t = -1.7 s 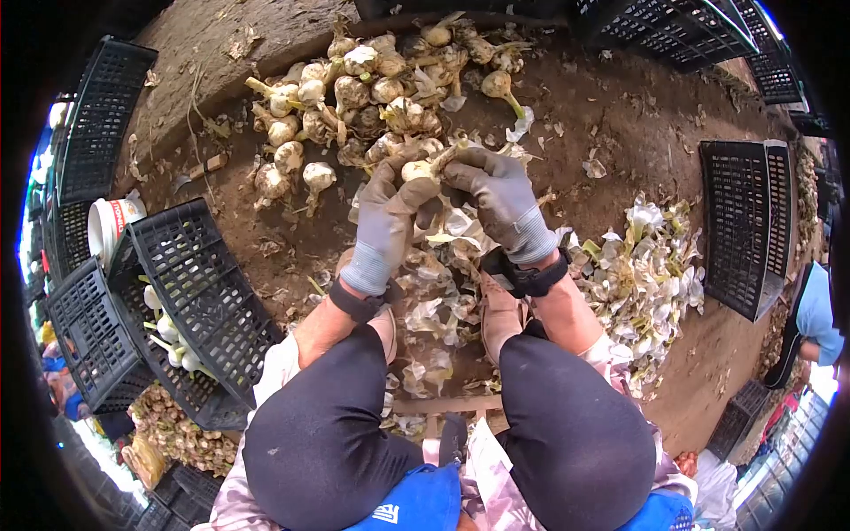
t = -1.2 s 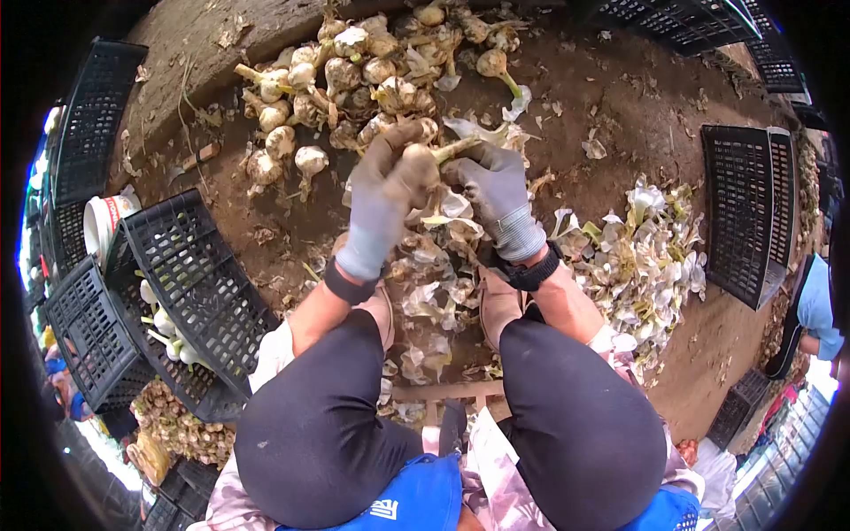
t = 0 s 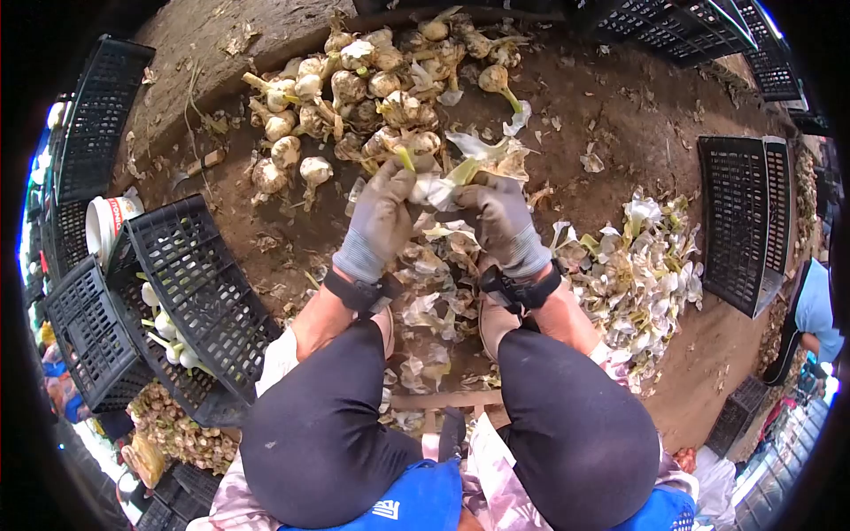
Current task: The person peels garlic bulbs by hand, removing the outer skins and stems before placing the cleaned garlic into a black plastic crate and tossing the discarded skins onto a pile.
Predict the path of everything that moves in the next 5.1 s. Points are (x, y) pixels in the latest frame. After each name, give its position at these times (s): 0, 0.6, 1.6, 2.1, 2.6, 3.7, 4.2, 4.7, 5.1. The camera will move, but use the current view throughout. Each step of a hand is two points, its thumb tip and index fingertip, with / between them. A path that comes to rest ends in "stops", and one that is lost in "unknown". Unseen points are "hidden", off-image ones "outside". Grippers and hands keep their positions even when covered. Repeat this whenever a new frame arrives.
small garlic bulb with short stem: (422, 187) (412, 183) (418, 191) (423, 181) (405, 191) (390, 190) (392, 192) (396, 193) (377, 180)
left hand: (420, 174)/(431, 165) (399, 164)/(412, 153) (409, 168)/(412, 163) (424, 168)/(427, 164) (378, 164)/(411, 164) (361, 150)/(403, 154) (349, 142)/(404, 154) (357, 144)/(387, 172) (348, 136)/(384, 145)
right hand: (457, 197)/(443, 186) (453, 187)/(473, 142) (433, 185)/(440, 160) (444, 190)/(456, 150) (447, 195)/(444, 157) (418, 184)/(413, 165) (424, 183)/(423, 166) (428, 195)/(423, 167) (448, 191)/(434, 161)

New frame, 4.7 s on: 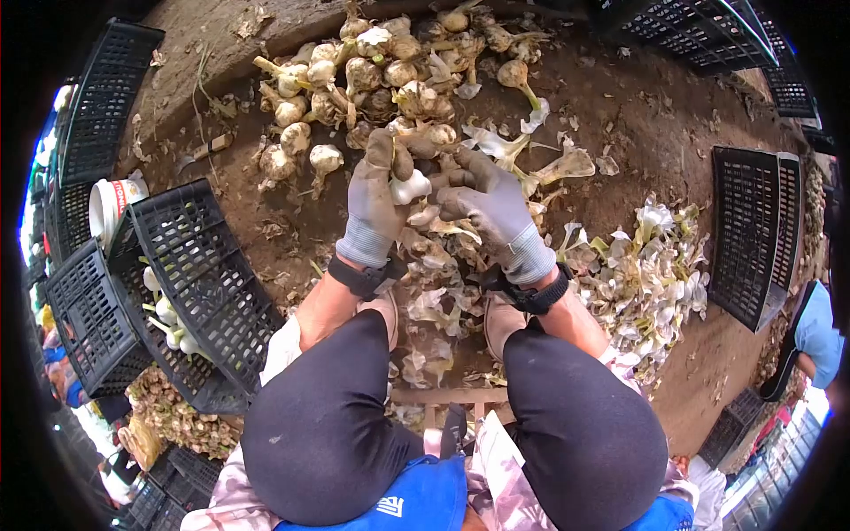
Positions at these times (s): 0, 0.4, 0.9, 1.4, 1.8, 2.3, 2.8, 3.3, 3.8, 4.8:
small garlic bulb with short stem: (410, 187) (390, 172) (382, 159) (392, 170) (426, 149) hidden hidden hidden hidden hidden
garlic bulb with thick green stem: (513, 74) (513, 74) (513, 74) (513, 74) (513, 74) (515, 76) (429, 158) (439, 168) (433, 169) (428, 166)
left hand: (372, 135)/(402, 165) (362, 125)/(399, 137) (348, 124)/(395, 125) (358, 133)/(393, 140) (384, 109)/(428, 110) (370, 140)/(392, 163) (417, 162)/(426, 141) (438, 177)/(432, 150) (444, 189)/(426, 155) (393, 148)/(429, 164)
right hand: (443, 190)/(438, 161) (463, 187)/(450, 155) (429, 198)/(409, 148) (412, 225)/(382, 197) (419, 172)/(432, 125) (518, 74)/(536, 70) (466, 155)/(457, 131) (481, 166)/(467, 156) (470, 160)/(462, 149) (462, 175)/(455, 154)

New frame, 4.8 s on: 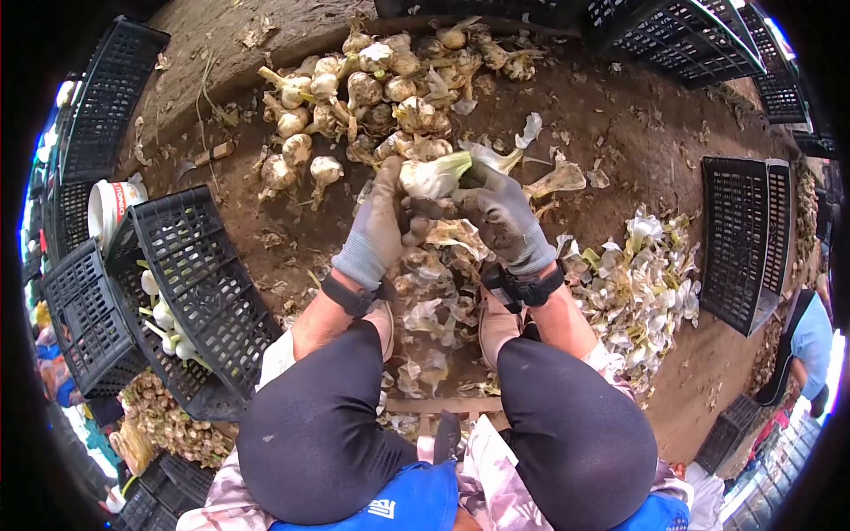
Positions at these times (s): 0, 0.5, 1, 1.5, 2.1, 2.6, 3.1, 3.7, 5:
garlic bulb with thick green stem: (425, 179) (435, 182) (433, 205) (422, 187) (561, 294) hidden hidden hidden hidden
left hand: (393, 161)/(427, 177) (422, 182)/(428, 170) (417, 177)/(426, 192) (401, 171)/(437, 172) (522, 286)/(528, 236) (323, 234)/(339, 229) (367, 167)/(383, 173) (432, 184)/(441, 166) (442, 206)/(428, 169)
right hand: (458, 188)/(451, 168) (468, 186)/(455, 164) (451, 200)/(448, 184) (496, 163)/(500, 140) (570, 274)/(565, 263) outside (571, 242)/(572, 219) (479, 173)/(465, 166) (469, 184)/(459, 171)

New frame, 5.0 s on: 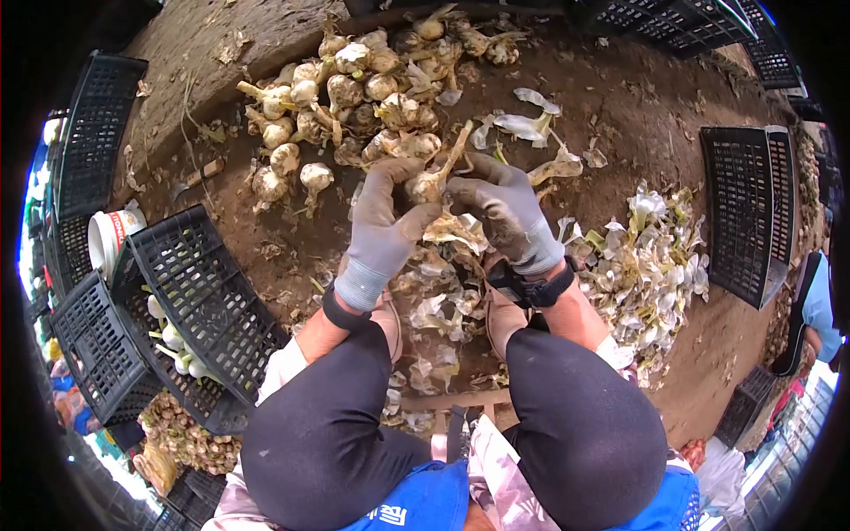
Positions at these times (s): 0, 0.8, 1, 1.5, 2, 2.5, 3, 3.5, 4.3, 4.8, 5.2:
garlic bulb with long thin stem: (425, 187) (426, 186) (427, 194) (425, 197) (445, 200) (432, 198) (480, 129) (408, 178) (404, 192) (412, 188) (428, 187)
garlic skin with dry stalk: hidden hidden hidden hidden hidden (482, 187) (497, 172) (519, 185) hidden hidden hidden
left hand: (433, 203)/(415, 167) (427, 191)/(421, 167) (415, 188)/(424, 174) (438, 196)/(418, 160) (436, 198)/(434, 181) (410, 191)/(423, 167) (425, 188)/(452, 171) (384, 172)/(415, 158) (402, 180)/(414, 166) (401, 170)/(417, 161) (439, 183)/(451, 165)
right hand: (457, 179)/(446, 166) (455, 191)/(447, 172) (453, 193)/(449, 187) (454, 188)/(446, 176) (468, 194)/(460, 187) (502, 186)/(480, 170) (513, 185)/(495, 157) (520, 185)/(507, 167) (449, 183)/(437, 179) (459, 185)/(444, 172) (452, 192)/(458, 157)

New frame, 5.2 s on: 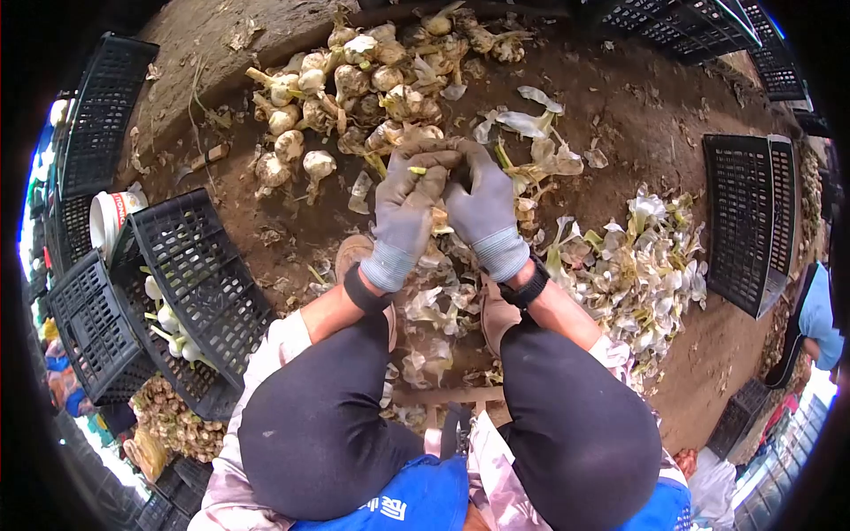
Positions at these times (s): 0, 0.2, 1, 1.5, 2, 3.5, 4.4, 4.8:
garlic bulb with long thin stem: (428, 175) (441, 187) (409, 184) (365, 108) hidden hidden hidden hidden
large dirty garlic bulb: (404, 102) (404, 102) (404, 102) (399, 99) (394, 96) (403, 178) (409, 172) (427, 160)
left hand: (439, 170)/(451, 154) (427, 164)/(447, 165) (423, 187)/(414, 161) (398, 99)/(386, 82) (318, 118)/(348, 131) (371, 144)/(413, 168) (389, 149)/(401, 141) (402, 159)/(414, 136)
right hand: (452, 181)/(459, 148) (465, 185)/(459, 163) (466, 188)/(460, 155) (381, 234)/(343, 201) (396, 111)/(393, 86) (439, 168)/(430, 153) (459, 175)/(453, 168) (450, 157)/(444, 142)

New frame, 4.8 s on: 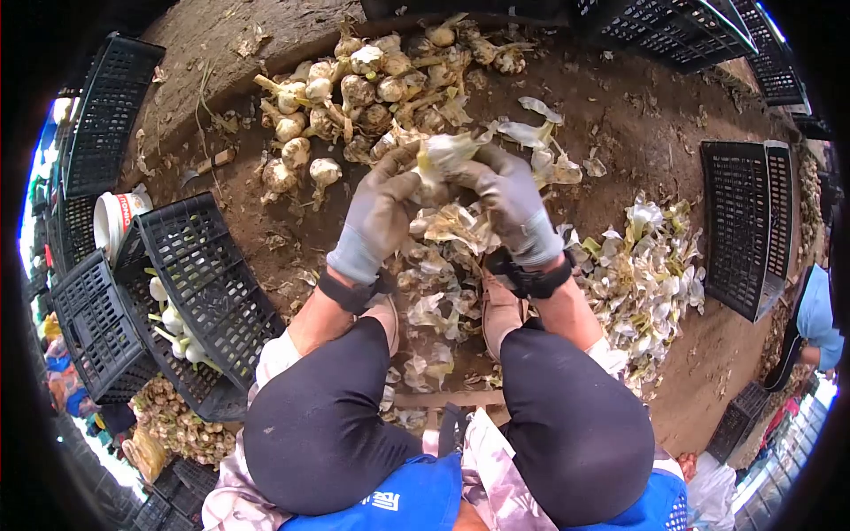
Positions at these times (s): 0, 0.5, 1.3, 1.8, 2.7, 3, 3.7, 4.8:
large dirty garlic bulb: (432, 170) (404, 181) (416, 178) (421, 181) (369, 169) (420, 199) (438, 202) (429, 173)
left hand: (408, 169)/(419, 147) (364, 157)/(400, 151) (421, 185)/(404, 142) (398, 159)/(410, 145) (348, 161)/(364, 144) (406, 175)/(426, 167) (440, 190)/(450, 176) (418, 167)/(431, 156)
right hand: (453, 168)/(448, 153) (493, 157)/(501, 144) (444, 175)/(436, 165) (454, 178)/(446, 172) (436, 301)/(418, 300) (446, 185)/(441, 174) (463, 189)/(457, 185) (470, 223)/(464, 206)

